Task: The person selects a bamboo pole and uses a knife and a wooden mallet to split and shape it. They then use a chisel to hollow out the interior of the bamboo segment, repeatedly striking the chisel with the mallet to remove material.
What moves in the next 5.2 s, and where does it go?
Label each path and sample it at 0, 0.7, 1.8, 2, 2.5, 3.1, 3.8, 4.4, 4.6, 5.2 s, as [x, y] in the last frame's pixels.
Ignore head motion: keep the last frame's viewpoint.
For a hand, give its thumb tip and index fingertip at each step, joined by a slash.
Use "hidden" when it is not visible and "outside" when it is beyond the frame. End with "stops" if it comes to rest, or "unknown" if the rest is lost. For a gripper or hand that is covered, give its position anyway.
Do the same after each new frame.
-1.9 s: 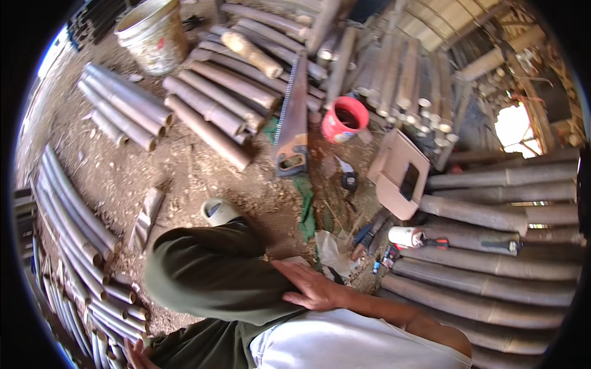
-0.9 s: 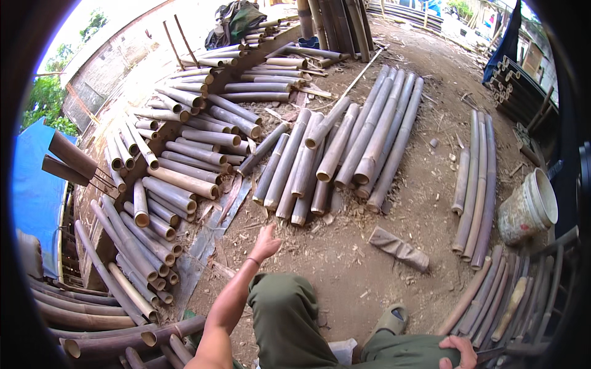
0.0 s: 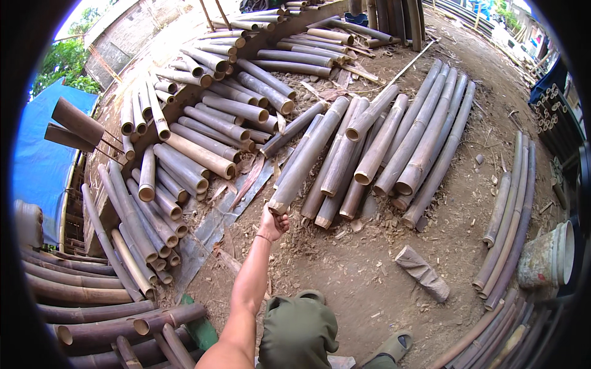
thick brown bamboo segment: [381, 138] [381, 138] [381, 138] [381, 138] [381, 138] [381, 138] [381, 138] [381, 138] [380, 137] [368, 168]
short grey bamboo segment: [372, 112] [372, 112] [372, 112] [372, 112] [370, 108] [352, 151] [389, 139] [497, 204] stops
long dark grey bamboo segment: [338, 192] [338, 192] [334, 174] [337, 173] [350, 159] stops
left hand: [267, 201]/[285, 210] [309, 216]/[305, 195] [318, 221]/[311, 212] [315, 220]/[307, 217] [351, 139]/[343, 118] [333, 187]/[334, 192] [376, 195]/[366, 187] [394, 179]/[392, 158] [367, 182]/[350, 168] [366, 209]/[356, 202]
right hand: outside outside outside outside outside/[468, 367] stops

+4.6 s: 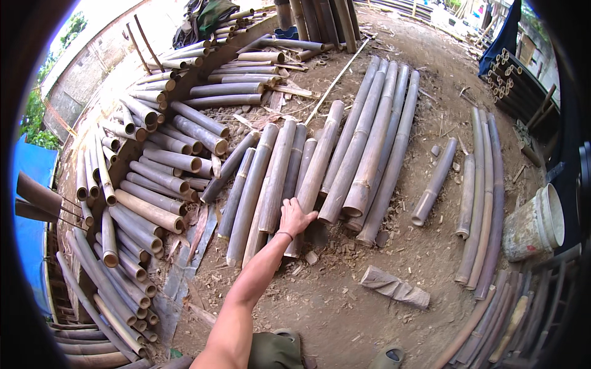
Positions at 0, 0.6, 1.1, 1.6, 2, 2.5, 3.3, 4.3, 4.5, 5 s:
thick brown bamboo segment: [319, 159] [310, 197] [381, 255] [433, 303] [425, 308] [428, 309] [365, 302] [390, 285] [396, 323] [375, 330]
rough wooden block: [395, 287] [395, 287] [395, 287] [395, 287] [395, 287] [395, 287] [384, 282] [450, 299] [450, 299] [415, 289]
left hand: [313, 211]/[294, 200] [315, 242]/[306, 234] [407, 260]/[402, 226] [440, 321]/[452, 301] [434, 307]/[442, 297] [439, 317]/[437, 292] [363, 288]/[360, 281] [405, 274]/[398, 267] [391, 309]/[387, 302] [368, 281]/[372, 259]
right hand: outside outside [427, 345]/[437, 317] [380, 365]/[388, 334] [375, 365]/[382, 336] [380, 361]/[378, 339] [393, 300]/[401, 275] outside outside outside

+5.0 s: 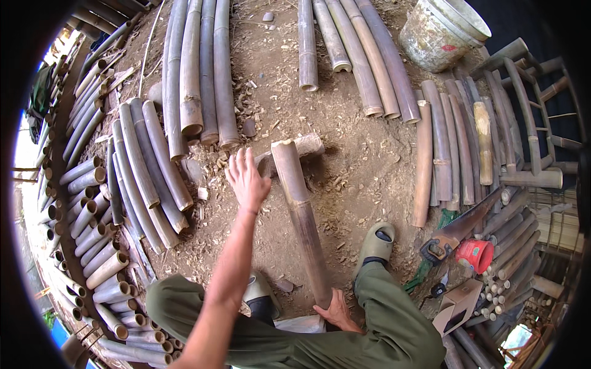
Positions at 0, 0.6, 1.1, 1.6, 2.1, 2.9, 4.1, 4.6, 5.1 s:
thick brown bamboo segment: [303, 220] [347, 229] [355, 237] [363, 229] [363, 229] [363, 229] [338, 229] stops
rough wooden block: [288, 155] [359, 177] [346, 174] stops
pale wooden club mallet: [484, 142] [484, 142] [484, 142] [484, 142] [484, 142] [484, 142] [484, 142] [483, 161] [410, 254]
left hand: [267, 176]/[252, 154] [322, 194]/[325, 165] [297, 177]/[299, 156] [311, 214]/[300, 208] [309, 228]/[301, 223] [308, 258]/[300, 246] [340, 250]/[312, 240] [346, 254]/[317, 251] [356, 244]/[326, 236]
right hand: [316, 308]/[333, 288] [328, 313]/[344, 295] [327, 311]/[342, 291] [380, 315]/[383, 319] [391, 319]/[390, 328] [486, 266]/[481, 267] [471, 187]/[490, 184] [479, 185]/[475, 188] [394, 284]/[408, 281]

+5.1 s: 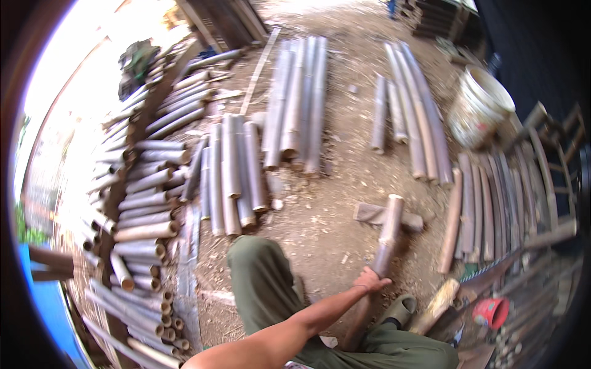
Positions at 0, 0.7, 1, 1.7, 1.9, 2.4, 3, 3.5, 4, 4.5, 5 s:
thick brown bamboo segment: [380, 265] [394, 228] stops
slim dark bamboo segment with pale tip: [194, 170] [194, 170] [194, 170] [198, 169] [201, 168] [203, 185] [195, 181] [315, 142] [349, 185] [389, 150] [389, 150]
blue-grey bamboo segment with pale ring: [205, 184] [205, 184] [205, 184] [205, 184] [205, 184] [205, 184] [191, 166] [337, 164] [378, 209] [379, 196] [375, 203]
left hand: [392, 280]/[368, 270] [379, 223]/[375, 221] [387, 230]/[382, 211] [197, 202]/[186, 199] [200, 199]/[188, 196] [217, 232]/[207, 212] [185, 192]/[190, 194] [307, 212]/[305, 197] [337, 237]/[330, 233] [381, 223]/[380, 194] [381, 176]/[373, 162]
right hand: [416, 329]/[428, 331] [452, 327]/[435, 320] [428, 346]/[410, 344] [404, 293]/[390, 296] [400, 280]/[388, 286] [397, 266]/[385, 273] [402, 271]/[383, 281] [351, 160]/[339, 167] [380, 219]/[369, 225] [428, 229]/[416, 232] [408, 353]/[415, 355]

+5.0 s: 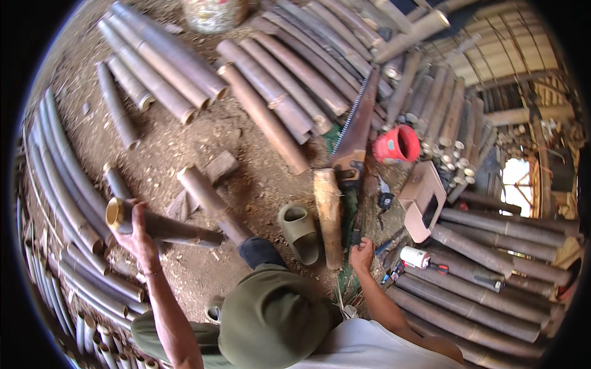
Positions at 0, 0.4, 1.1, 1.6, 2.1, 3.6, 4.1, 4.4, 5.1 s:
blue-grey bamboo segment with pale ring: [162, 227] [160, 210] [164, 271] [163, 262] [169, 264] [133, 164] stops
pale wooden club mallet: [328, 217] [328, 217] [328, 217] [328, 217] [328, 217] [335, 207] [276, 224] [287, 180] [238, 124]
long knife with wooden handle: [358, 217] [356, 208] [361, 158] [342, 142] [301, 185] [161, 168] [161, 201] [177, 210] [181, 211]
left hand: [136, 206]/[121, 199] [155, 189]/[136, 182] [174, 286]/[117, 280] [179, 285]/[119, 279] [184, 283]/[125, 277] [173, 208]/[170, 208] [154, 221]/[151, 232] [165, 223]/[156, 234] [169, 225]/[160, 232]
right hand: [353, 246]/[361, 239] [352, 243]/[362, 232] [352, 199]/[349, 187] [334, 182]/[329, 172] [323, 183]/[318, 173] [326, 232]/[346, 220] [296, 255]/[301, 220] [298, 225]/[306, 185] [270, 197]/[261, 159]

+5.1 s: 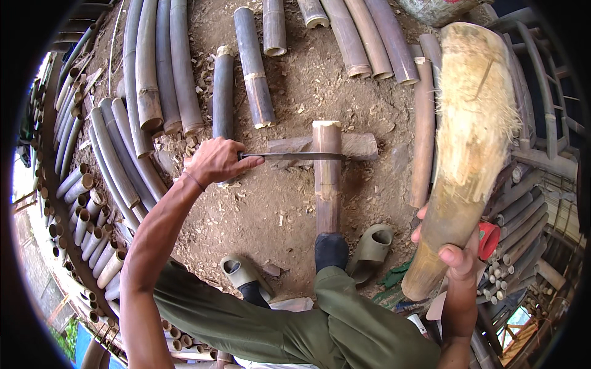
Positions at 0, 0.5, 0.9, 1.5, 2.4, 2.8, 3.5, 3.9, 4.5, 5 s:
pale wooden club mallet: [462, 157] [458, 86] [456, 89] [341, 153] [444, 147] [438, 146] [331, 254] [328, 295] [331, 252] [357, 222]
long knife with wooden handle: [284, 156] [282, 156] [282, 156] [281, 156] [282, 200] [282, 199] [280, 191] [283, 189] [281, 187] [282, 185]
left hand: [263, 163]/[241, 159] [260, 161]/[236, 164] [260, 162]/[243, 160] [265, 161]/[241, 163] [254, 208]/[246, 202] [254, 206]/[246, 201] [251, 194]/[243, 194] [253, 193]/[246, 193] [251, 191]/[245, 190] [254, 190]/[245, 186]
right hand: [443, 251]/[439, 195] [427, 135]/[465, 89] [430, 132]/[454, 83] [360, 205]/[376, 152] [424, 213]/[440, 169] [419, 215]/[436, 170] [365, 238]/[350, 225] [360, 266]/[344, 263] [371, 246]/[361, 223] [385, 213]/[375, 196]

